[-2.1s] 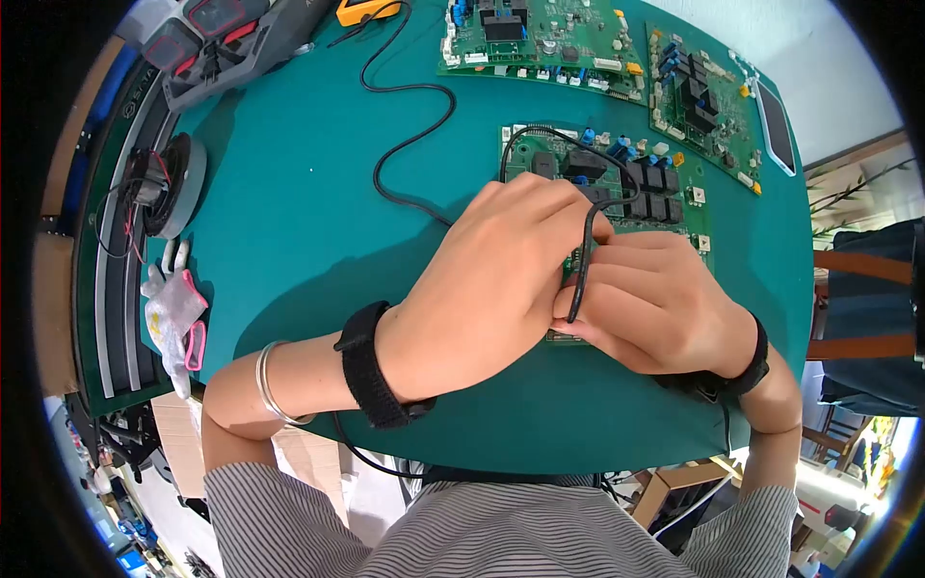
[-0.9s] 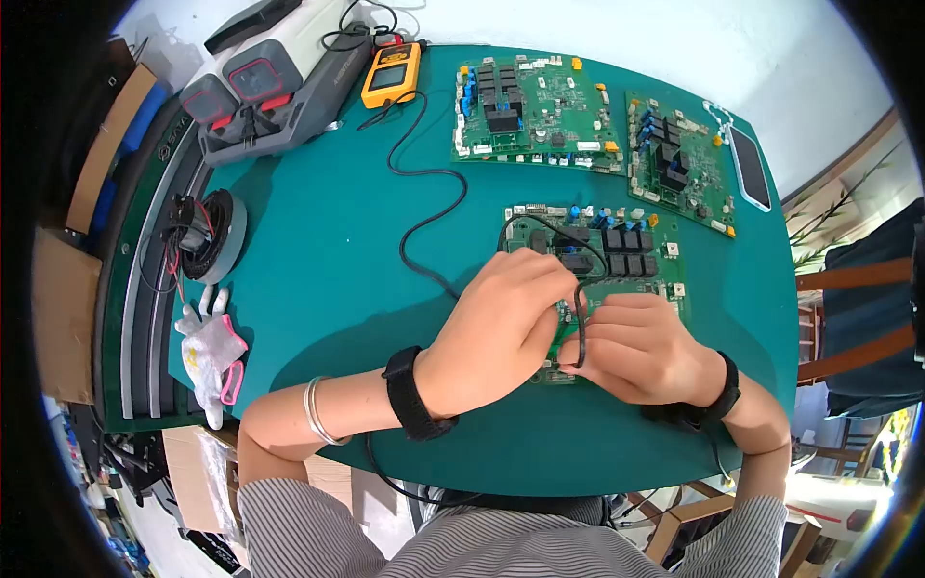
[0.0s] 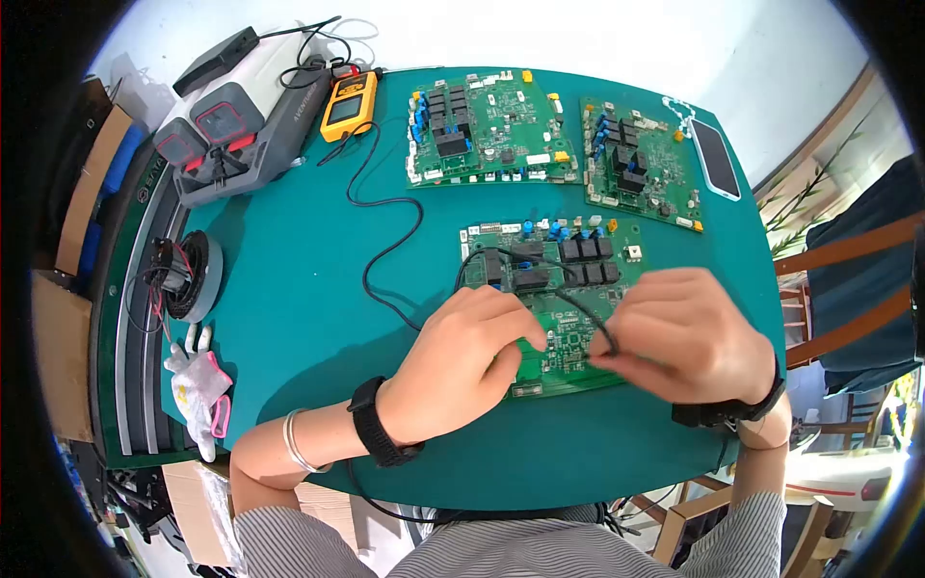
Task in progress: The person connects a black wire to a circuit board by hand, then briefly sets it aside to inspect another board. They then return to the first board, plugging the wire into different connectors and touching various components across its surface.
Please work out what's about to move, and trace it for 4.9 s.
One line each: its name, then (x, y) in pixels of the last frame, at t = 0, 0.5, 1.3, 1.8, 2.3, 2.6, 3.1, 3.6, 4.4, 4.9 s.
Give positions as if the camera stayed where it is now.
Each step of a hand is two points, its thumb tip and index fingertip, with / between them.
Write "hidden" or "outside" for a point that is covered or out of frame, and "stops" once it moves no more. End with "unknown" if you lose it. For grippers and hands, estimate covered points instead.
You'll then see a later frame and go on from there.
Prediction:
black wire: (467, 260) (473, 241) stops
left hand: (498, 345)/(532, 343) (477, 308)/(508, 313) (482, 314)/(512, 321) (486, 318)/(513, 326) stops
right hand: (598, 363)/(611, 341) (565, 305)/(571, 291) (561, 307)/(563, 296) (578, 286)/(577, 275) (560, 300)/(559, 285) (557, 306)/(556, 292) (553, 315)/(561, 306) (562, 326)/(553, 305) (566, 339)/(545, 321) (560, 298)/(556, 277)

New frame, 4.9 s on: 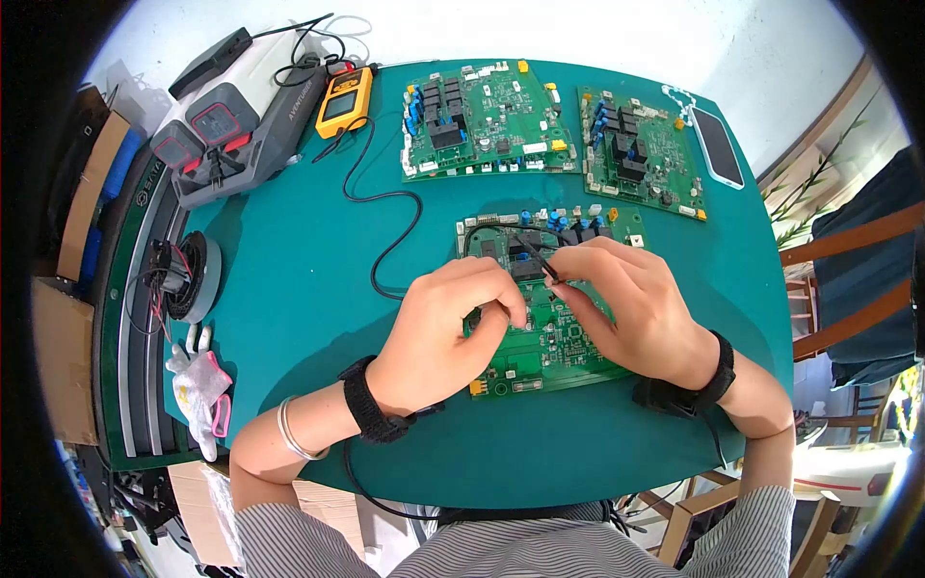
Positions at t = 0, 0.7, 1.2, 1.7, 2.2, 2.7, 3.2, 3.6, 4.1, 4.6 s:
left hand: (487, 309)/(511, 317) (497, 305)/(527, 303) (486, 306)/(547, 292) (488, 305)/(550, 289) (488, 304)/(547, 282) (485, 311)/(547, 295) (480, 317)/(543, 308) (479, 318)/(540, 304) (490, 335)/(545, 314) (491, 330)/(550, 308)
right hand: (558, 289)/(553, 267) (548, 302)/(544, 280) (549, 312)/(549, 295) (543, 301)/(542, 285) (544, 300)/(545, 281) (554, 301)/(551, 283) (547, 312)/(552, 301) (546, 310)/(553, 302) (551, 312)/(550, 298) (550, 306)/(547, 291)

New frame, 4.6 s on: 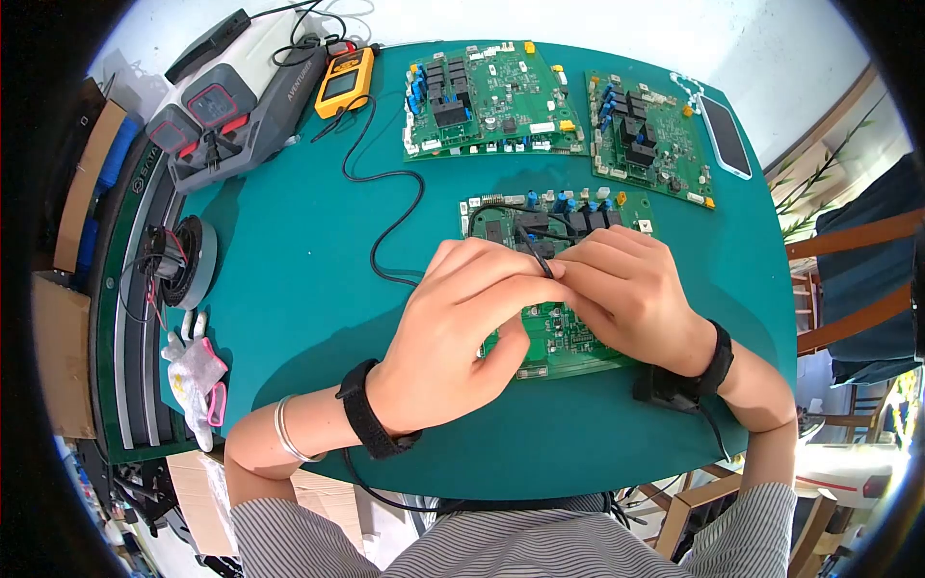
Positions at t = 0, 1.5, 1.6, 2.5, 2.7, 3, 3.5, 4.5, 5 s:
left hand: (497, 314)/(559, 292) (496, 328)/(574, 297) (504, 336)/(581, 311) (513, 400)/(571, 324) (509, 401)/(568, 325) (516, 402)/(553, 356) (511, 392)/(521, 375) (480, 370)/(484, 330) (450, 340)/(469, 305)
right hand: (558, 290)/(556, 274) (579, 305)/(585, 292) (586, 317)/(589, 305) (579, 331)/(567, 310) (580, 335)/(573, 319) (598, 306)/(602, 298) (594, 264)/(604, 254) (575, 274)/(557, 244) (581, 278)/(572, 254)

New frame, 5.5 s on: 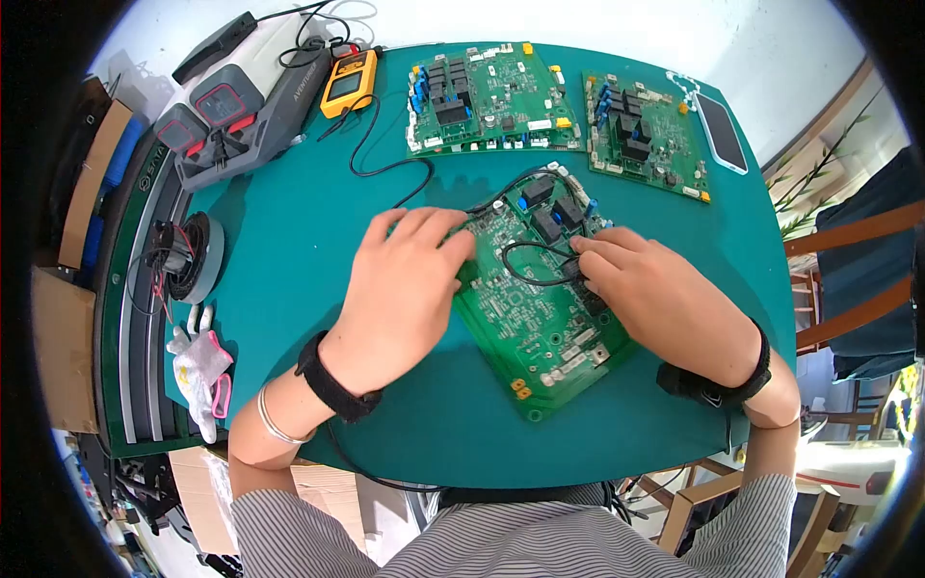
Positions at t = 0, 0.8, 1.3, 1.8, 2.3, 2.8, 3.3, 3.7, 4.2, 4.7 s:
black wire: (488, 204) (482, 212) (484, 216) (478, 227) (465, 186) (453, 203) (449, 215) (445, 220) stops
left hand: (447, 281)/(461, 255) (443, 245)/(436, 219) (456, 257)/(478, 225) (454, 243)/(464, 179) (459, 301)/(457, 281) (501, 371)/(496, 350) (474, 373)/(474, 348) (471, 369)/(470, 347) (477, 368)/(476, 345) (477, 368)/(479, 346)
right hand: (605, 292)/(589, 269) (599, 301)/(596, 288) (579, 277)/(593, 270) (567, 317)/(575, 302) (537, 344)/(543, 326) (518, 372)/(524, 355) (511, 385)/(487, 358) (514, 389)/(485, 357) (517, 380)/(494, 354) (519, 379)/(489, 350)

